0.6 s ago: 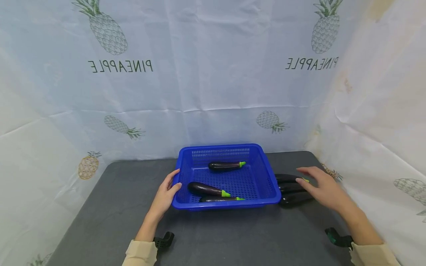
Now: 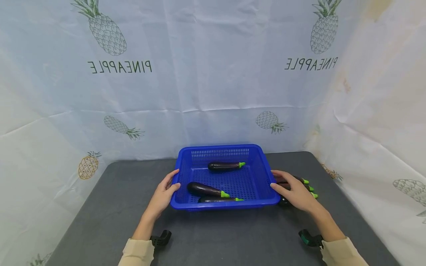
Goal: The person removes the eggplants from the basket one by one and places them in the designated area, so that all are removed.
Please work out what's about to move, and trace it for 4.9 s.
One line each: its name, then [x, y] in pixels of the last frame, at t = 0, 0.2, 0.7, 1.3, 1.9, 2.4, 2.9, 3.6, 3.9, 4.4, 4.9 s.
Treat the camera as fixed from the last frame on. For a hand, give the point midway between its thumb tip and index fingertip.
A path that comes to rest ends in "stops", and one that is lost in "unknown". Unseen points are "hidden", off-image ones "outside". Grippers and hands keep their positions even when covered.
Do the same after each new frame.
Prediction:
left hand: [177, 178] [177, 178] [177, 179] [175, 178] [196, 165] [213, 160] [222, 160] [226, 166] [226, 169] stops

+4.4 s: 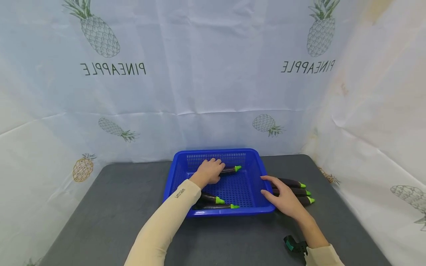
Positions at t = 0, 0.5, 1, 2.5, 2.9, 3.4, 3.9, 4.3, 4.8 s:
purple eggplant with green stem: [223, 172] [223, 173] [223, 175] [181, 167] [163, 166] [147, 171] [146, 183] [146, 190] [145, 192]
left hand: [222, 173] [222, 173] [221, 175] [175, 169] [156, 169] [140, 174] [138, 187] [139, 194] [140, 193]

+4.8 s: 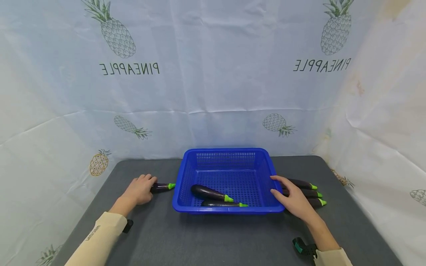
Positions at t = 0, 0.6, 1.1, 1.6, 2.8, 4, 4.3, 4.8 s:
left hand: [151, 189] [157, 186] [158, 185] [160, 183] [175, 170] [210, 187] [213, 189] [215, 191]

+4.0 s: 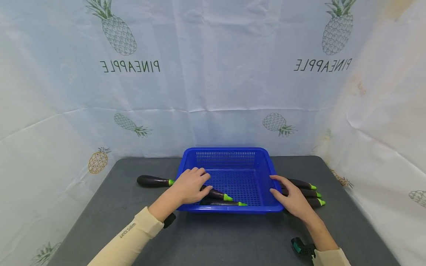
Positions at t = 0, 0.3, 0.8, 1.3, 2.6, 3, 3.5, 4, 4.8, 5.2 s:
plump purple eggplant with green stem: [212, 194] [212, 194] [213, 194] [212, 193] [211, 185] [206, 179] [189, 174] [171, 171] [154, 175] [151, 182]
left hand: [210, 186] [212, 188] [214, 190] [215, 193] [213, 185] [208, 180] [191, 176] [172, 173] [153, 176] [151, 183]

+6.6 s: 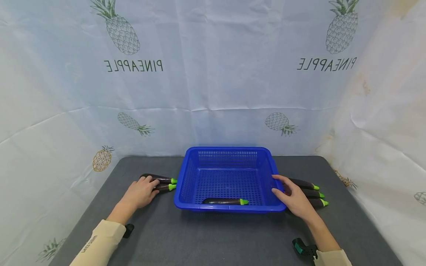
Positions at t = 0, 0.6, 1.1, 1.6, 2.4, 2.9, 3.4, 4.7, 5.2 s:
left hand: [156, 190] [157, 189] [156, 188] [157, 181] [176, 176] [186, 180] [201, 186] [228, 195] [237, 199]

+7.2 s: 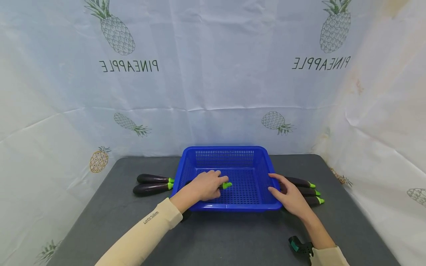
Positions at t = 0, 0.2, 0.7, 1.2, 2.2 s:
slender purple eggplant with green stem: [209, 186] [208, 186] [205, 186] [200, 186] [166, 186]
left hand: [222, 189] [222, 190] [220, 190] [214, 191] [179, 189]

